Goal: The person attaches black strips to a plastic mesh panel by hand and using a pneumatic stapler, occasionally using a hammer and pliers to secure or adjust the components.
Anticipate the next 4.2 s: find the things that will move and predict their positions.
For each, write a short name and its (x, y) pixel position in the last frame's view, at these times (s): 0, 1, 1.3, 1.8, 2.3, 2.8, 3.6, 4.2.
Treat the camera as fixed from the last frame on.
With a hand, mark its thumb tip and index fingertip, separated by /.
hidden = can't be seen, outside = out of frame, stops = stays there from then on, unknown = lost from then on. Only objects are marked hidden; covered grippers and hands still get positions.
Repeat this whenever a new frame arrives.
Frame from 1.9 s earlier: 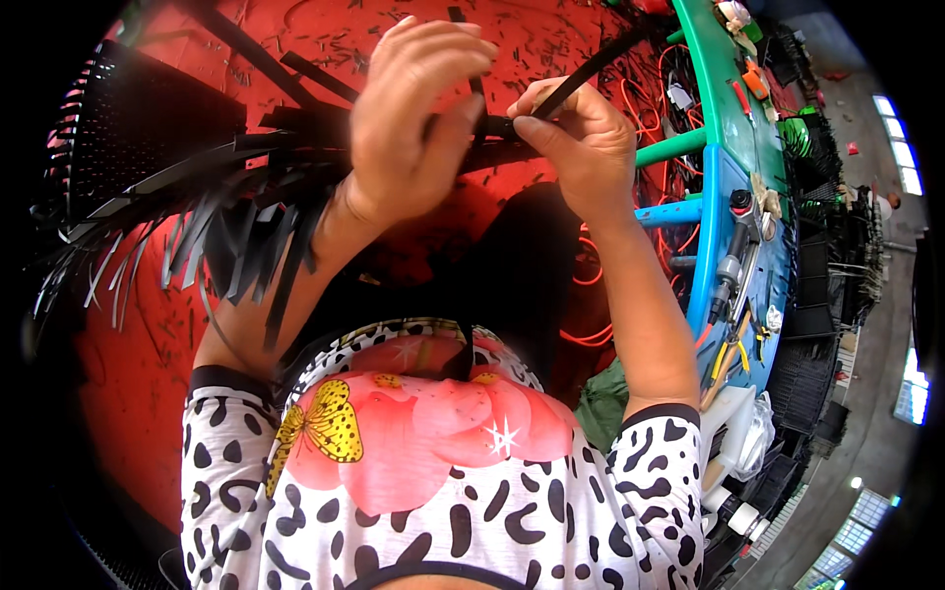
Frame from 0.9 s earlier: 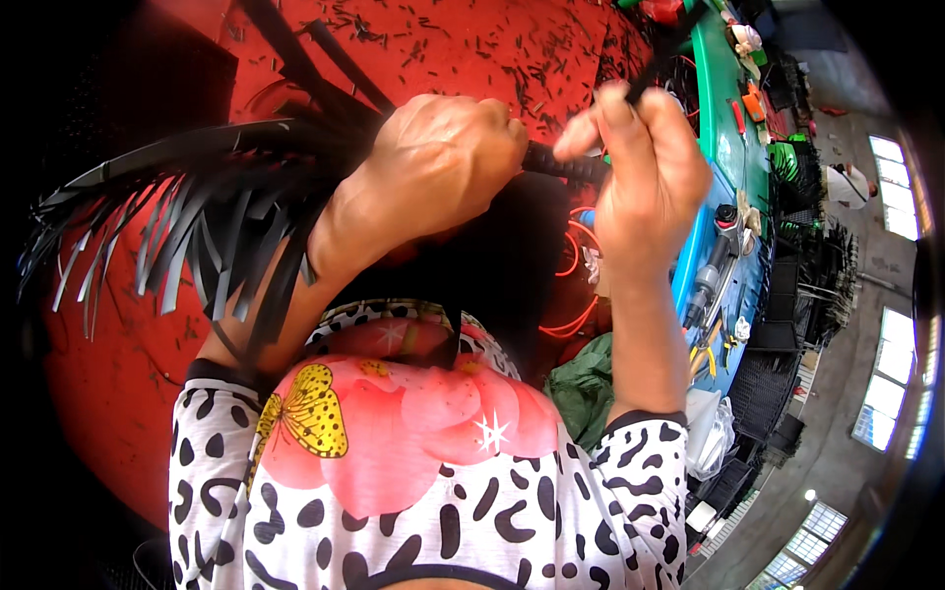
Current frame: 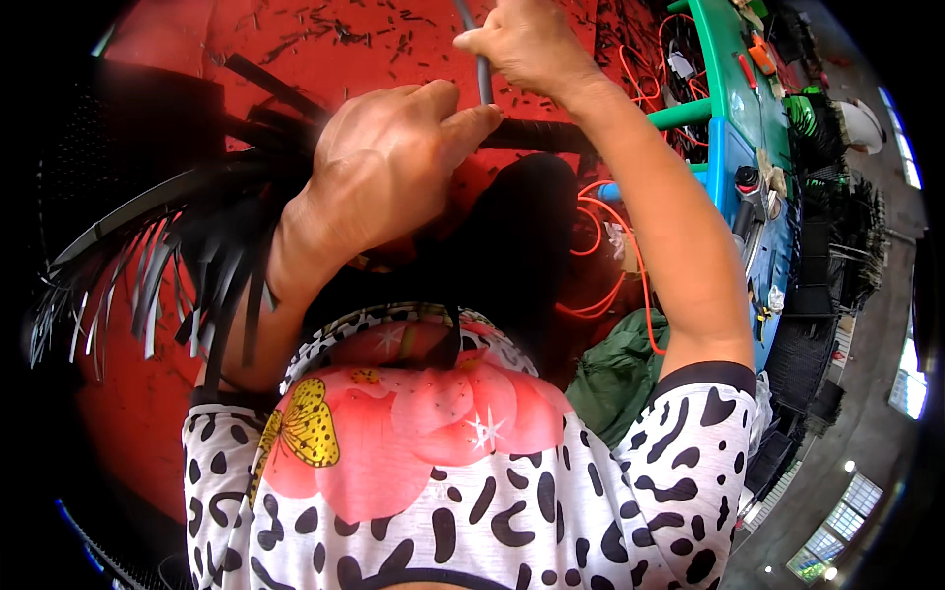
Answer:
black woven mesh panel: (258, 162) (253, 150) (252, 150) (250, 158) (241, 168) (232, 172) (241, 167) (243, 137)
long black strip: (481, 66) (481, 88) (478, 91) (483, 105) (469, 139) (479, 154) (485, 69) (444, 74)
left hand: (450, 136)/(483, 107) (434, 157)/(491, 105) (433, 161)/(491, 111) (441, 157)/(490, 116) (437, 148)/(475, 110) (444, 137)/(483, 102) (478, 147)/(458, 119) (449, 127)/(467, 100)
right hand: (469, 17)/(467, 12) (474, 80)/(455, 83) (473, 92)/(456, 93) (479, 130)/(440, 121) (481, 156)/(488, 131) (546, 187)/(578, 180) outside/(480, 12) (477, 3)/(478, 11)

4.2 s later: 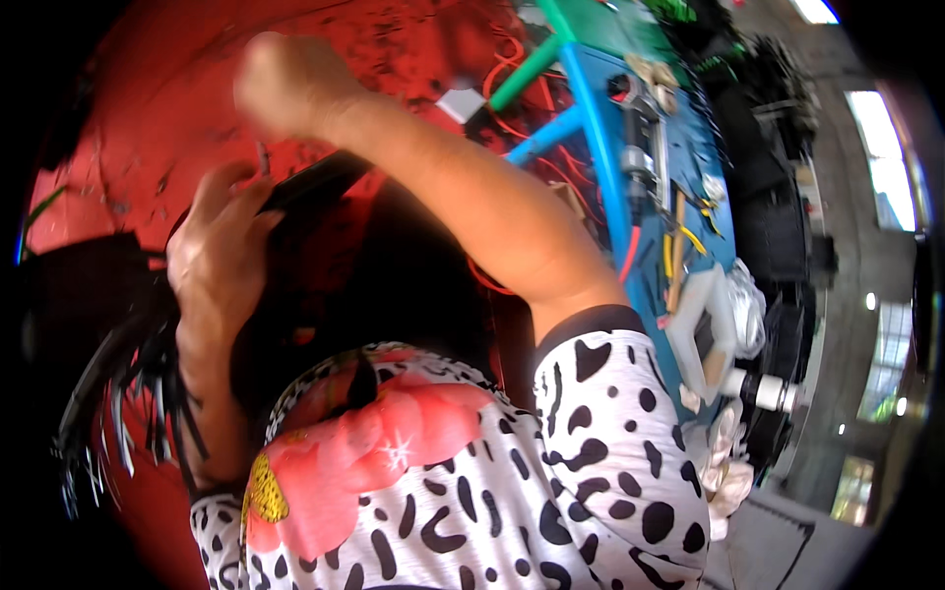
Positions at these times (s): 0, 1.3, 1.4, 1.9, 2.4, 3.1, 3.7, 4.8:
black woven mesh panel: (133, 295) (106, 312) (109, 311) (112, 309) (117, 316) (153, 297) (164, 298) (135, 290)
long black strip: (263, 155) hidden hidden (252, 129) (282, 103) (365, 121) (303, 130) hidden
left hand: (265, 208)/(264, 179) (242, 207)/(239, 177) (247, 211)/(240, 181) (267, 203)/(261, 167) (266, 195)/(242, 174) (285, 199)/(285, 167) (311, 203)/(296, 182) (282, 227)/(277, 193)
right hand: (257, 81)/(265, 85) (372, 89)/(373, 61) (283, 124)/(281, 109) (254, 151)/(245, 120) (250, 129)/(252, 139) (346, 134)/(345, 159) (273, 84)/(287, 99) (615, 134)/(639, 141)

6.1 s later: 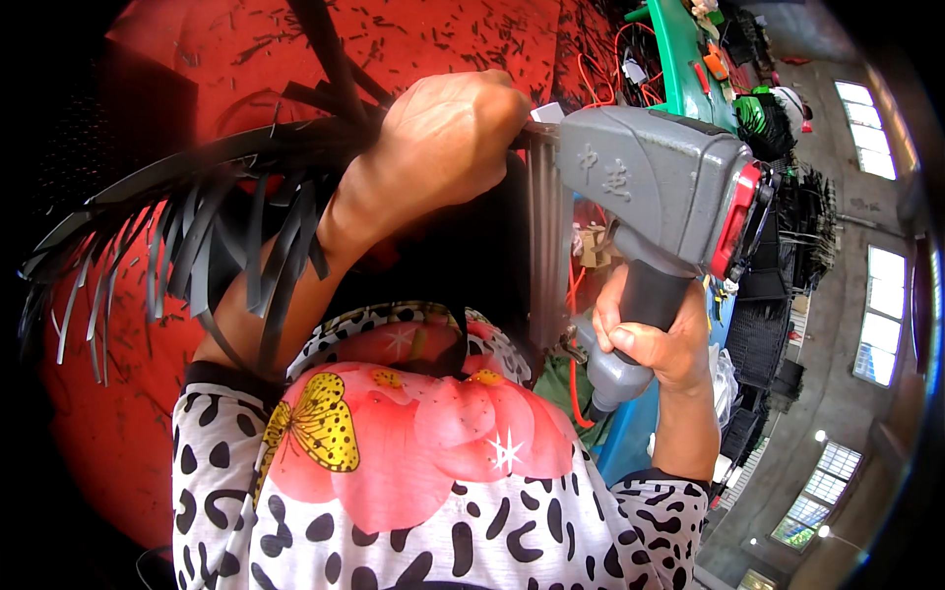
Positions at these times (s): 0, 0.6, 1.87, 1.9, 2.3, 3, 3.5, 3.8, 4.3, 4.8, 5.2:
black woven mesh panel: (258, 140) (265, 123) (372, 100) (373, 100) (365, 91) (193, 50) (186, 76) (178, 80) (383, 89) (376, 77) (403, 50)
gray pneumatic stapler: (642, 214) (642, 193) (691, 194) stops
wooden-handled hammer: (702, 318) (702, 318) (702, 318) (702, 318) (702, 318) (702, 188) (570, 56) (572, 76) (723, 292) (719, 270) (701, 302)
yellow-handled cutting pliers: (701, 322) (701, 322) (701, 322) (703, 308) (671, 302) (671, 302) (671, 302) (671, 302) (671, 302) (671, 302) (657, 324)
left hand: (485, 120)/(504, 114) (493, 108)/(514, 85) (317, 39)/outside (316, 35)/outside (317, 29)/outside outside outside outside outside outside outside
right hand: (616, 331)/(615, 312) (615, 301)/(619, 291) (696, 291)/(706, 291) (695, 301)/(703, 301) (688, 305)/(681, 307) (691, 236)/(704, 206) (598, 172)/(595, 102) (593, 183)/(603, 115) (709, 293)/(721, 288) (701, 260)/(707, 267) (649, 308)/(674, 305)

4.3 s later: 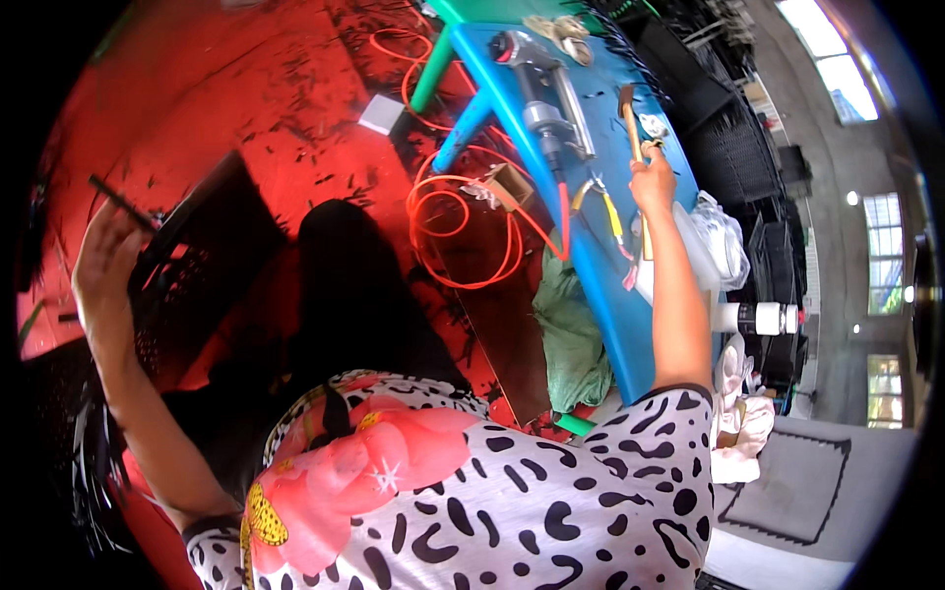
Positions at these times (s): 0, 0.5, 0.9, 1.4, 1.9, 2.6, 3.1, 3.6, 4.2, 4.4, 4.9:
black woven mesh panel: (185, 288) (187, 268) (165, 264) (183, 330) (183, 330) (183, 330) (183, 330) (156, 375) (166, 366) (158, 360) (145, 375)
long black strip: (121, 202) (121, 202) (120, 201) (119, 199) (122, 217) (119, 245) (148, 280) (219, 332) (212, 334) stops
wooden-handled hammer: (635, 147) (615, 130) (618, 176) stops
yellow-handled cutting pliers: (598, 195) (598, 195) (604, 220) (259, 175) (175, 226) (532, 159) (588, 182) (593, 203) stops
left hand: (130, 232)/(121, 197) (101, 244)/(96, 211) (121, 229)/(115, 208) (140, 203)/(146, 211) (149, 220)/(155, 224) (143, 245)/(150, 253) (158, 285)/(170, 279) (208, 319)/(216, 330) (127, 324)/(132, 317) (208, 343)/(210, 340) (203, 334)/(201, 325)
right hand: (630, 155)/(641, 141) (601, 130)/(616, 130) (589, 210)/(615, 187) (316, 182)/(291, 120) (247, 188)/(219, 162) (510, 162)/(524, 137) (586, 173)/(617, 163) (292, 304)/(257, 271) (306, 278)/(283, 269) (256, 269)/(237, 253) (235, 312)/(223, 311)

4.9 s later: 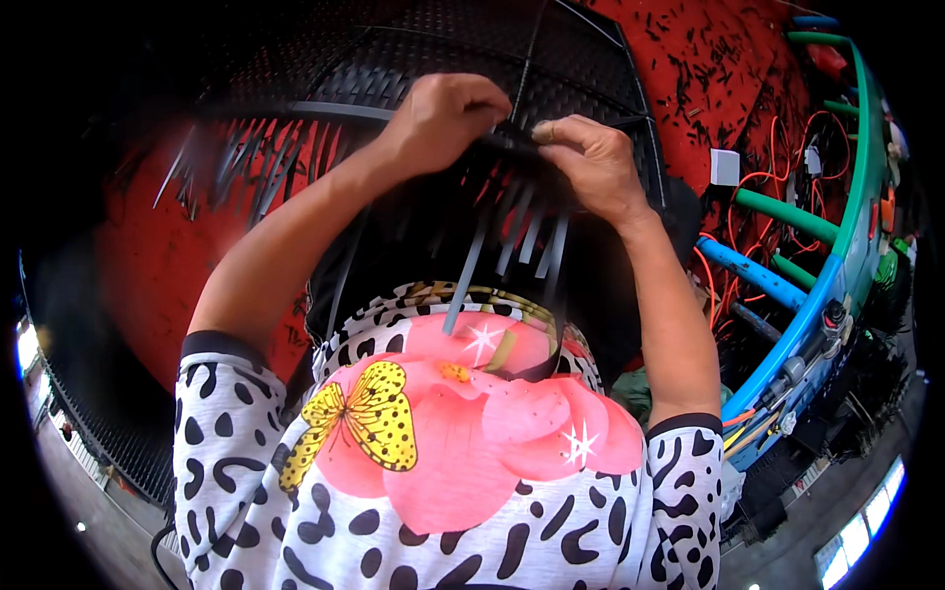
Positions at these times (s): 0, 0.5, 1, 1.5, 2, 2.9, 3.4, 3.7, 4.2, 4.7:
black woven mesh panel: (421, 59) (422, 65) (499, 81) (474, 75) (407, 79) (454, 112) (460, 122) (465, 130) (479, 103) (520, 73)
long black strip: (512, 134) (509, 144) (485, 132) (492, 139) (499, 145) (559, 187) (561, 193) (563, 187) (567, 177) hidden
gray pneumatic stapler: (812, 351) (812, 351) (812, 351) (801, 332) (827, 328) (659, 163) (655, 159) (655, 163) (703, 178) (806, 351)
left hand: (496, 109)/(504, 100) (477, 133)/(485, 124) (430, 126)/(448, 114) (388, 137)/(401, 122) (445, 149)/(456, 133) (530, 195)/(542, 180) (533, 203)/(545, 191) (532, 208)/(552, 163) (506, 177)/(528, 128) (460, 138)/(477, 113)
right hand: (545, 142)/(537, 126) (541, 153)/(532, 139) (574, 162)/(572, 141) (800, 305)/(794, 336) (819, 324)/(819, 325) (725, 239)/(696, 219) (725, 223)/(691, 211) (723, 220)/(684, 207) (736, 252)/(722, 234) (793, 351)/(819, 353)

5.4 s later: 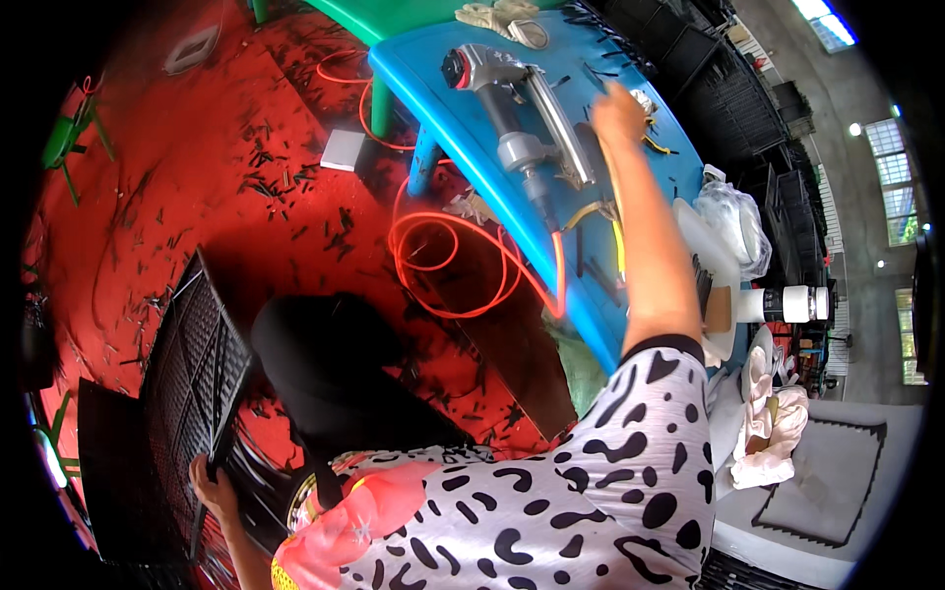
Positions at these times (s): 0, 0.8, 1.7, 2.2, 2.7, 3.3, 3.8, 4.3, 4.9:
black woven mesh panel: (177, 398) (183, 402) (181, 395) (180, 393) (185, 395) (182, 417) (181, 443) stops
short black strip: hidden (602, 81) (602, 81) (594, 73) (588, 75) (559, 82) (229, 457) (213, 470) (205, 459)
left hand: (214, 470)/(201, 453) (219, 471)/(204, 455) (211, 480)/(199, 466) (211, 485)/(198, 472) (215, 480)/(203, 471) (215, 474)/(199, 461) (247, 475)/(245, 463) (213, 491)/(211, 486) (201, 482)/(200, 480)
right hand: (594, 91)/(605, 85) (642, 165)/(647, 163) (615, 85)/(617, 88) (596, 70)/(593, 63) (592, 86)/(600, 91) (560, 51)/(560, 55) (229, 462)/(229, 459) (212, 468)/(209, 461) (204, 458)/(208, 448)

